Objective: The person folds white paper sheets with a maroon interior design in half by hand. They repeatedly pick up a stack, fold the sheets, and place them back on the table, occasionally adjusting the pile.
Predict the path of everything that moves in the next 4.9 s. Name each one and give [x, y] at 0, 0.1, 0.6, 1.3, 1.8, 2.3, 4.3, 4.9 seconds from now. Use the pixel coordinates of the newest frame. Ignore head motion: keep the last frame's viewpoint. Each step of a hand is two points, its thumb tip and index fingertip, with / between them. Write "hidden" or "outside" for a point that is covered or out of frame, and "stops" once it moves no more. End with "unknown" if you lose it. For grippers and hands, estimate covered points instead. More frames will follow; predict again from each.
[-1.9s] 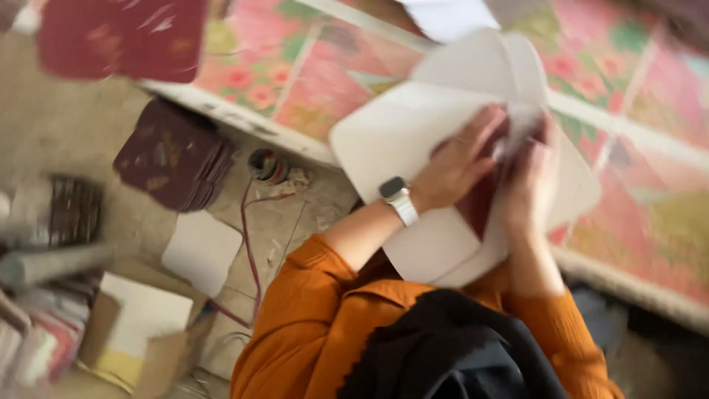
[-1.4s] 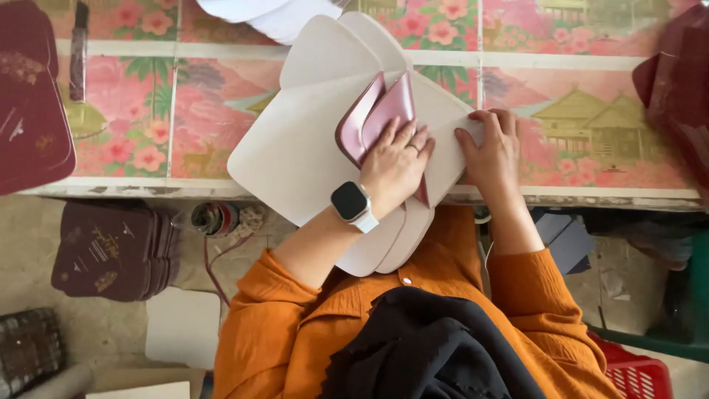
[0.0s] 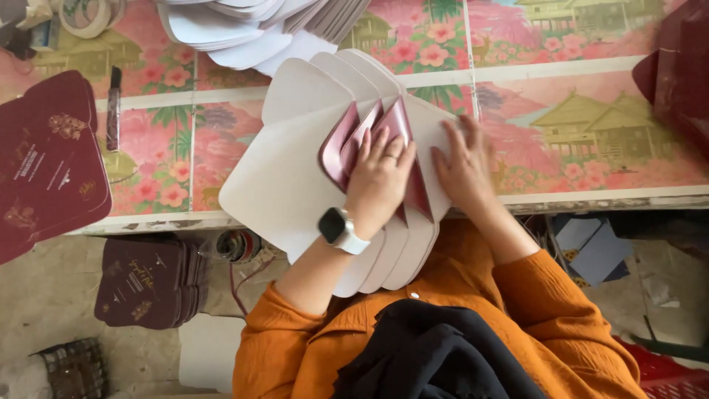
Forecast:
stack of white and maroon envelope sheets: [327, 172] [330, 168] [311, 169] [310, 170] [302, 171] [298, 175] [311, 156] [278, 183]
left hand: [409, 164]/[415, 143] [424, 167]/[427, 151] [391, 186]/[388, 171] [391, 171]/[397, 158] [412, 197]/[408, 164] [400, 196]/[401, 182] [428, 186]/[425, 166] [422, 198]/[429, 164]
right hand: [429, 148]/[442, 119] [444, 146]/[469, 114] [457, 128]/[465, 118] [428, 153]/[447, 120] [440, 149]/[461, 122] [404, 125]/[405, 100] [523, 80]/[515, 78] [463, 109]/[454, 105]

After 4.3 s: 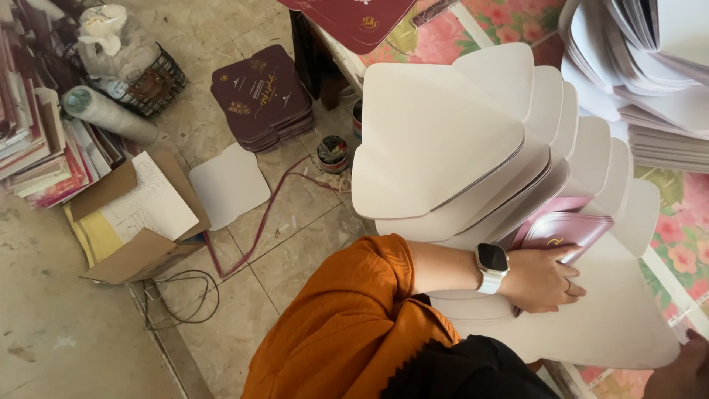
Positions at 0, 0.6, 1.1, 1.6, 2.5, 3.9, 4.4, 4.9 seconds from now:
stack of white and maroon envelope sheets: [487, 177] [450, 177] [446, 167] [445, 154] [458, 168] [533, 266] [517, 250] [545, 258]
left hand: [557, 309]/[571, 296] [553, 313]/[589, 303] [575, 274]/[589, 273] [569, 333]/[597, 305] [541, 307]/[539, 300] [422, 22]/outside [584, 296]/[602, 273] [596, 287]/[639, 263]
right hand: [703, 341]/[694, 330] [696, 317]/[680, 301] [628, 272]/[650, 253] [607, 315]/[651, 327] [634, 262]/[635, 242] [611, 342]/[619, 332] [602, 346]/[621, 342] [641, 368]/[667, 378]

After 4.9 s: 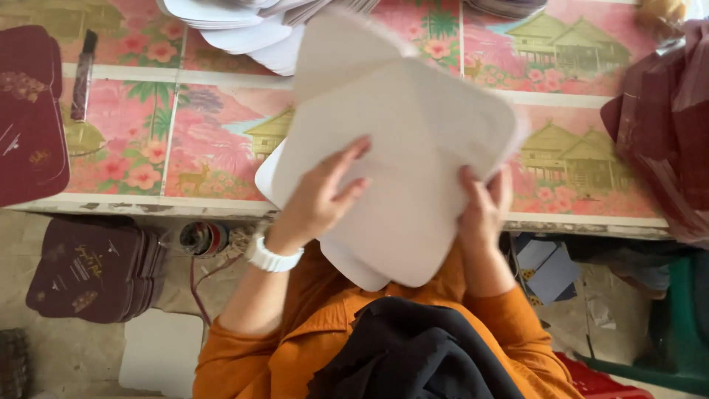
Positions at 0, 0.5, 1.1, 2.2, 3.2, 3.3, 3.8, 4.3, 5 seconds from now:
stack of white and maroon envelope sheets: [393, 150] [552, 78] [535, 107] stops
stack of white and maroon envelope sheets: [271, 183] [271, 183] [344, 174] [338, 182] [338, 161] [348, 167] [348, 171] [341, 162] [330, 159]
left hand: [366, 184]/[367, 142] [388, 185]/[392, 166] [407, 183]/[420, 166] [405, 198]/[406, 168] [383, 164]/[393, 146] [368, 149]/[375, 126] [423, 189]/[429, 163] [385, 168]/[394, 143] [412, 168]/[419, 155]
right hand: [474, 175]/[491, 163] [503, 135]/[497, 128] [492, 120]/[478, 122] [429, 158]/[430, 137] [396, 128]/[386, 107] [384, 136]/[374, 112] [436, 159]/[457, 141] [472, 117]/[452, 110] [459, 153]/[463, 155]

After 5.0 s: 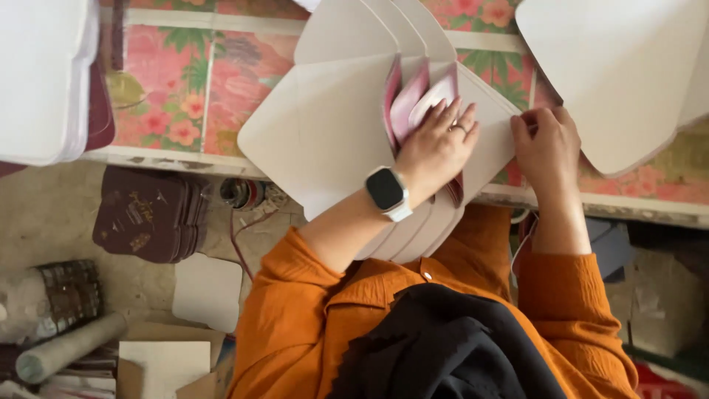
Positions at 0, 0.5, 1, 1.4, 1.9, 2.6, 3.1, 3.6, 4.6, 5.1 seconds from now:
stack of white and maroon envelope sheets: [371, 122] [378, 126] [361, 128] [362, 114] [354, 126] [345, 121] [351, 124] [342, 130] [345, 131] [365, 132]
left hand: [463, 134]/[473, 119] [476, 165]/[476, 129] [435, 162]/[445, 140] [405, 121]/[409, 91] [456, 164]/[473, 127] [439, 162]/[453, 136] [434, 159]/[448, 127] [444, 159]/[458, 131] [442, 183]/[449, 172] [390, 146]/[393, 119]
right hand: [520, 118]/[524, 120] [507, 119]/[523, 110] [549, 104]/[544, 89] [420, 107]/[435, 70] [490, 130]/[507, 110] [518, 90]/[495, 93] [475, 110]/[471, 86] [483, 116]/[490, 105] [459, 118]/[460, 93] [447, 179]/[466, 131]

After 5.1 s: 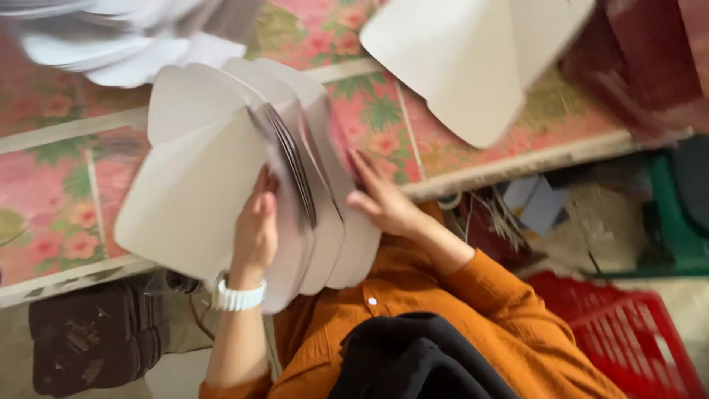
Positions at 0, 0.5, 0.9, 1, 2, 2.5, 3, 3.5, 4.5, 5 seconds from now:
stack of white and maroon envelope sheets: [471, 53] [471, 53] [471, 53] [471, 53] [371, 34] [300, 72] [352, 50] [277, 111] hidden hidden
stack of white and maroon envelope sheets: [249, 183] [418, 100] [467, 44] [458, 44] [384, 96] [313, 128] [361, 98] [287, 162] [365, 188] [298, 175]
left hand: [267, 191]/[271, 163] [303, 189]/[301, 161] [301, 202]/[306, 188] [301, 205]/[306, 192] [200, 186]/[122, 115] [231, 206]/[142, 135] [208, 171]/[188, 127] [203, 260]/[97, 180] [196, 194]/[246, 185] [239, 257]/[221, 251]
right hand: [348, 199]/[350, 151] [486, 112]/[497, 98] [527, 52]/[563, 48] [523, 51]/[538, 55] [532, 103]/[513, 80] [427, 147]/[480, 51] [431, 108]/[435, 100] [419, 181]/[456, 85] [431, 107]/[433, 112] [381, 108]/[405, 122]

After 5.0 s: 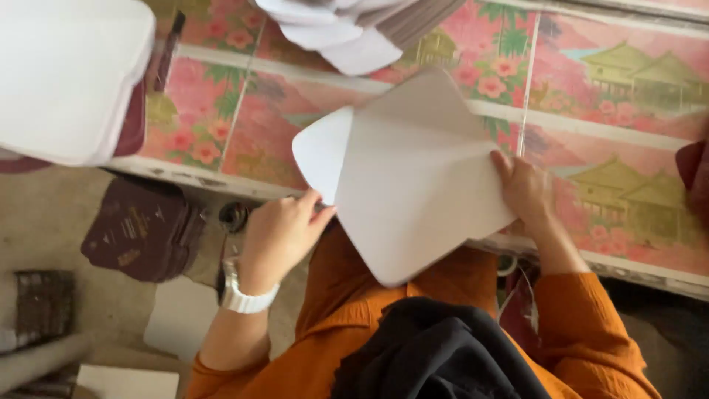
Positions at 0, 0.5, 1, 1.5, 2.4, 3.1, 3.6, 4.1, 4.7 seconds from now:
stack of white and maroon envelope sheets: [404, 175] [399, 166] [409, 167] [408, 181] [386, 169] [384, 158] [366, 161] [338, 193] [352, 191]
left hand: [338, 219]/[323, 207] [464, 216]/[481, 196] [463, 206]/[477, 192] [441, 164]/[451, 148] [461, 220]/[482, 204] [456, 186]/[468, 174] [455, 202]/[464, 194] [462, 206]/[469, 201] [467, 217]/[488, 197]
right hand: [497, 149]/[510, 172] [504, 187]/[522, 174] [561, 152]/[538, 149] [472, 154]/[477, 132] [538, 176]/[536, 171] [485, 158]/[485, 131] [508, 184]/[527, 171] [513, 189]/[509, 189] [565, 199]/[549, 200]

